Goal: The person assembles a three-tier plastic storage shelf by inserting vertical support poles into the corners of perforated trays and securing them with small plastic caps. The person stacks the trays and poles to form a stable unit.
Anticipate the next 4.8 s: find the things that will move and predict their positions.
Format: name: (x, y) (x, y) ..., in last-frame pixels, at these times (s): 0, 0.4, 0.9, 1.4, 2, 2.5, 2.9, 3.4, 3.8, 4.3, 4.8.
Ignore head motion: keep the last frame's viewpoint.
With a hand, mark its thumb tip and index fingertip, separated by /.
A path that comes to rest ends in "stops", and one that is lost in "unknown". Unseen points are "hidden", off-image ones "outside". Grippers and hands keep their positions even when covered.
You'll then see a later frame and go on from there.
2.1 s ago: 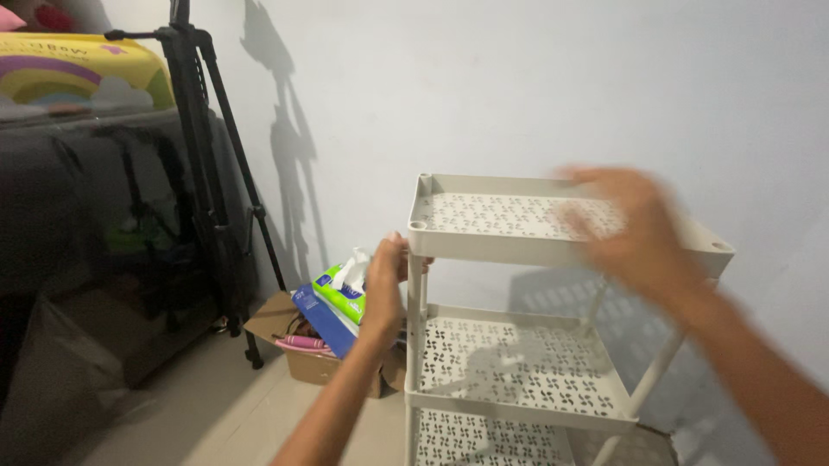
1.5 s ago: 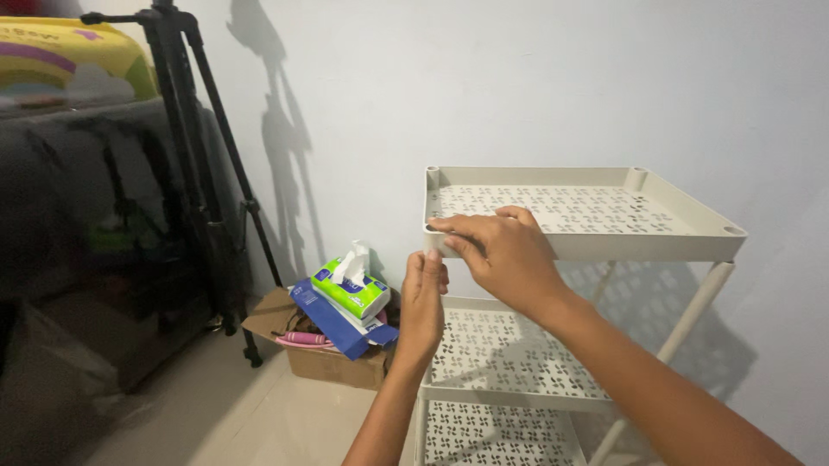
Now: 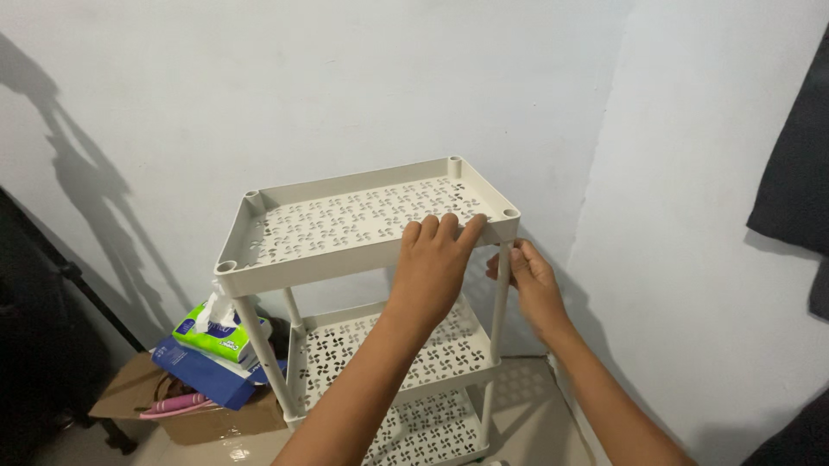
white tiered plastic shelf: (378, 291) (375, 294) (385, 288) (389, 283) (388, 287) (387, 286) (387, 292) (388, 286) (406, 276) (397, 272) (388, 267)
left hand: (453, 253)/(477, 216) (451, 256)/(474, 221) (460, 255)/(483, 217) (468, 258)/(491, 211) (475, 190)/(468, 169) (441, 165)/(456, 154) (451, 159)/(456, 151) (440, 166)/(454, 147) (320, 175)/(327, 161) (264, 193)/(255, 156) (258, 185)/(245, 149)
right hand: (515, 249)/(494, 247) (475, 195)/(467, 197) (457, 160)/(459, 127) (478, 174)/(457, 184) (476, 173)/(456, 179) (484, 180)/(467, 184) (494, 200)/(478, 202) (494, 133)/(482, 141) (450, 184)/(468, 156) (290, 149)/(305, 95) (246, 196)/(278, 179)

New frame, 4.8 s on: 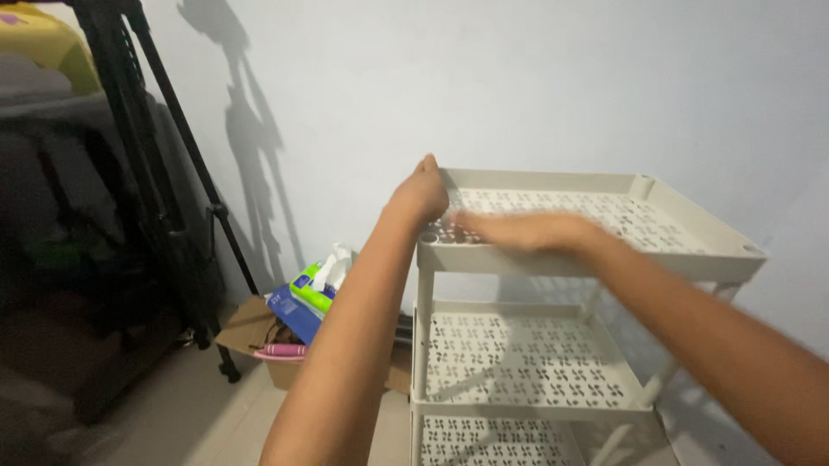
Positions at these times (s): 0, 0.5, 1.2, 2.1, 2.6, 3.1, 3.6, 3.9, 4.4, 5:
white tiered plastic shelf: (544, 298) (543, 309) (552, 307) (572, 326) stops
white plastic pole: hidden hidden outside outside outside outside outside outside outside (693, 179)
white plastic pole: hidden hidden outside outside outside outside outside outside outside (803, 214)
white plastic pole: hidden hidden outside outside outside outside outside outside outside (741, 188)
white plastic pole: hidden hidden outside outside outside outside outside outside outside (732, 208)
left hand: (430, 191)/(424, 156) (426, 196)/(427, 165) (432, 198)/(433, 177) (470, 454)/(419, 414) outside outside outside outside outside (586, 178)/(594, 197)
right hand: (462, 199)/(471, 189) (509, 197)/(513, 208) (535, 253)/(530, 227) (483, 458)/(485, 405) outside outside outside outside outside (657, 230)/(645, 195)

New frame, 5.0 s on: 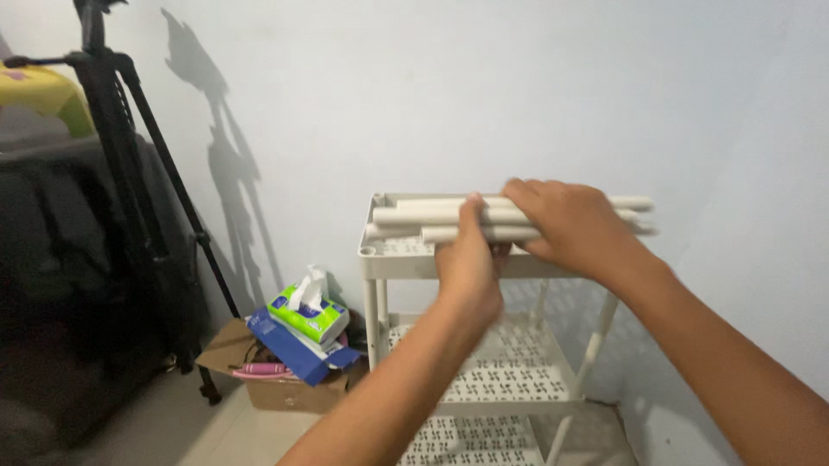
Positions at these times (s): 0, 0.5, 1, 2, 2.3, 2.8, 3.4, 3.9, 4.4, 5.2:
white plastic pole: (518, 205) (517, 202) (498, 166) (383, 145) (334, 176) (333, 194) (357, 319) (372, 349) stops
white plastic pole: (531, 233) (515, 218) (433, 273) (433, 273) (433, 273) (433, 273) (433, 273) hidden hidden hidden
white plastic pole: (505, 216) (511, 213) (484, 385) stops
white plastic pole: (492, 229) (504, 222) (479, 398) stops
left hand: (469, 199)/(485, 211) (443, 191)/(421, 191) (412, 235)/(396, 212) (406, 268)/(387, 230) (384, 322)/(368, 283) (376, 388)/(366, 380) (373, 436)/(376, 438) (382, 452)/(388, 447) stops
right hand: (529, 237)/(518, 211) (505, 236)/(492, 214) (473, 170)/(495, 182) (379, 102)/(367, 127) (344, 220)/(345, 234) (360, 292)/(356, 269) (404, 381)/(409, 382) (418, 386)/(424, 389) (414, 384)/(421, 388) (391, 360)/(390, 356)

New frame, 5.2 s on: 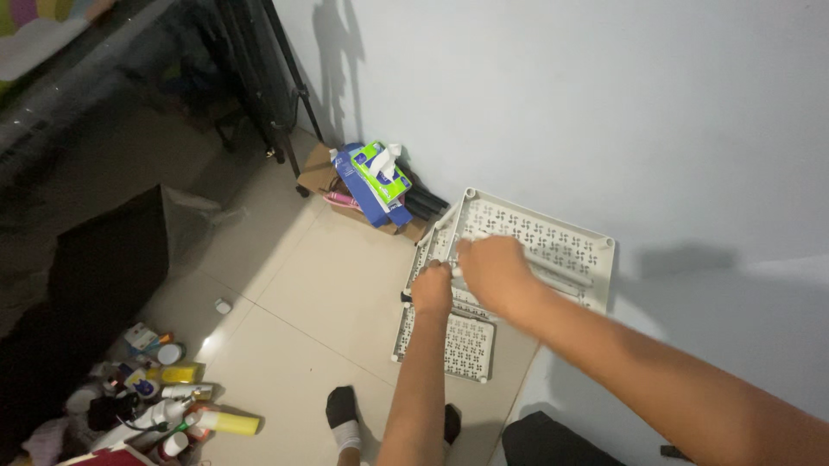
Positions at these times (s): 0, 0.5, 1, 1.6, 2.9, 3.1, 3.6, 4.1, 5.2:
white plastic pole: hidden hidden hidden (521, 262) (482, 163) (487, 154) (532, 158) (546, 170) (537, 174)
left hand: (443, 276)/(445, 274) (442, 275)/(445, 274) (435, 274)/(440, 273) (423, 273)/(438, 267) (441, 247)/(451, 213) (441, 249)/(452, 215) (461, 253)/(474, 225) (471, 247)/(493, 208) (469, 247)/(483, 216)
right hand: (474, 264)/(474, 257) (473, 262)/(471, 252) (472, 255)/(475, 250) (499, 277)/(493, 262) (477, 170)/(487, 168) (487, 165)/(513, 136) (553, 174)/(546, 159) (562, 167)/(562, 160) (541, 175)/(552, 150)

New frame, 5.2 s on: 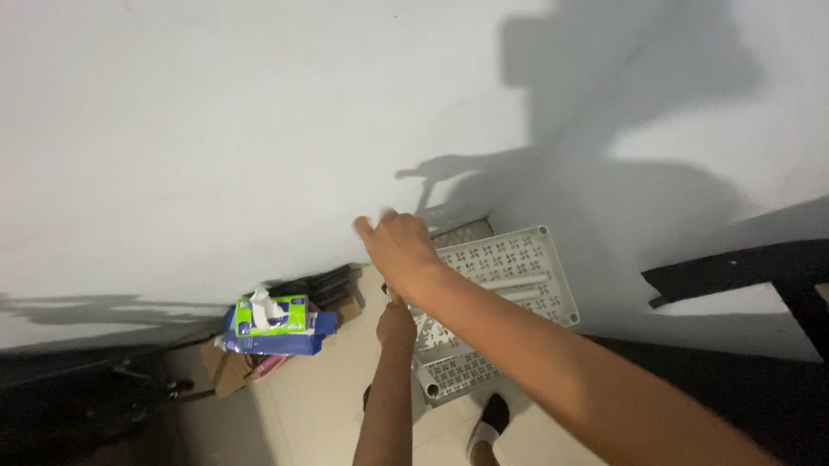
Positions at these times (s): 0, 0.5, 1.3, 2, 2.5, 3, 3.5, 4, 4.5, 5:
white plastic pole: (389, 269) (395, 257) (419, 225) stops
white plastic pole: (492, 285) (492, 285) (469, 295) (630, 190) (596, 189) (607, 191) stops
white plastic pole: (490, 299) (490, 299) (490, 299) (488, 318) (491, 309) (487, 305) (487, 305) (490, 308) (489, 309) (597, 267)
left hand: (403, 316)/(386, 279) (403, 318)/(385, 273) (447, 408)/(437, 395) (524, 319)/(495, 286) (539, 332)/(497, 285) (534, 333)/(494, 282) (533, 334)/(496, 285) (538, 337)/(498, 285) (495, 304)/(497, 297) (607, 269)/(614, 257)
right hand: (393, 261)/(378, 229) (395, 233)/(395, 229) (514, 297)/(508, 289) (600, 204)/(605, 197) (579, 208)/(589, 209) (647, 173)/(636, 170) (638, 171)/(639, 168) (649, 188)/(653, 186) (643, 173)/(659, 164) (677, 263)/(675, 228)

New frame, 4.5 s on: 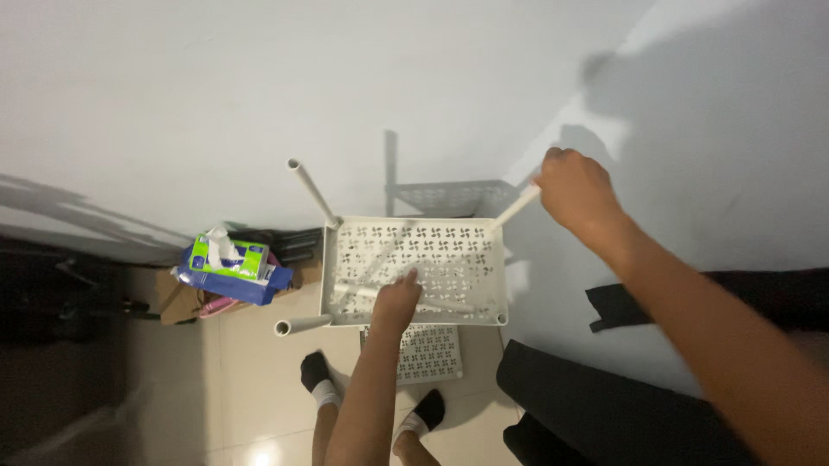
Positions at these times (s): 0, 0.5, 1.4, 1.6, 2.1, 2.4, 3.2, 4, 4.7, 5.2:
white tiered plastic shelf: (414, 273) (414, 273) (414, 273) (414, 273) (404, 270) (406, 272) (410, 271) (407, 272) (395, 305) (395, 305)
white plastic pole: (404, 300) (498, 273) (545, 337) (517, 334) (503, 329) (498, 327) (501, 329) (506, 326) (495, 362) (495, 362)
left hand: (410, 297)/(415, 290) (502, 275)/(511, 265) (431, 353)/(462, 318) (435, 352)/(459, 313) (441, 353)/(451, 311) (441, 365)/(449, 316) (445, 366)/(453, 314) (437, 366)/(451, 314) (447, 320)/(448, 276) (410, 396)/(415, 359)
right hand: (539, 183)/(557, 177) (540, 272)/(545, 237) (581, 342)/(576, 333) (529, 344)/(530, 344) (539, 335)/(542, 334) (534, 323)/(536, 321) (548, 341)/(545, 335) (538, 327)/(539, 324) (445, 336)/(463, 289) (405, 401)/(421, 361)

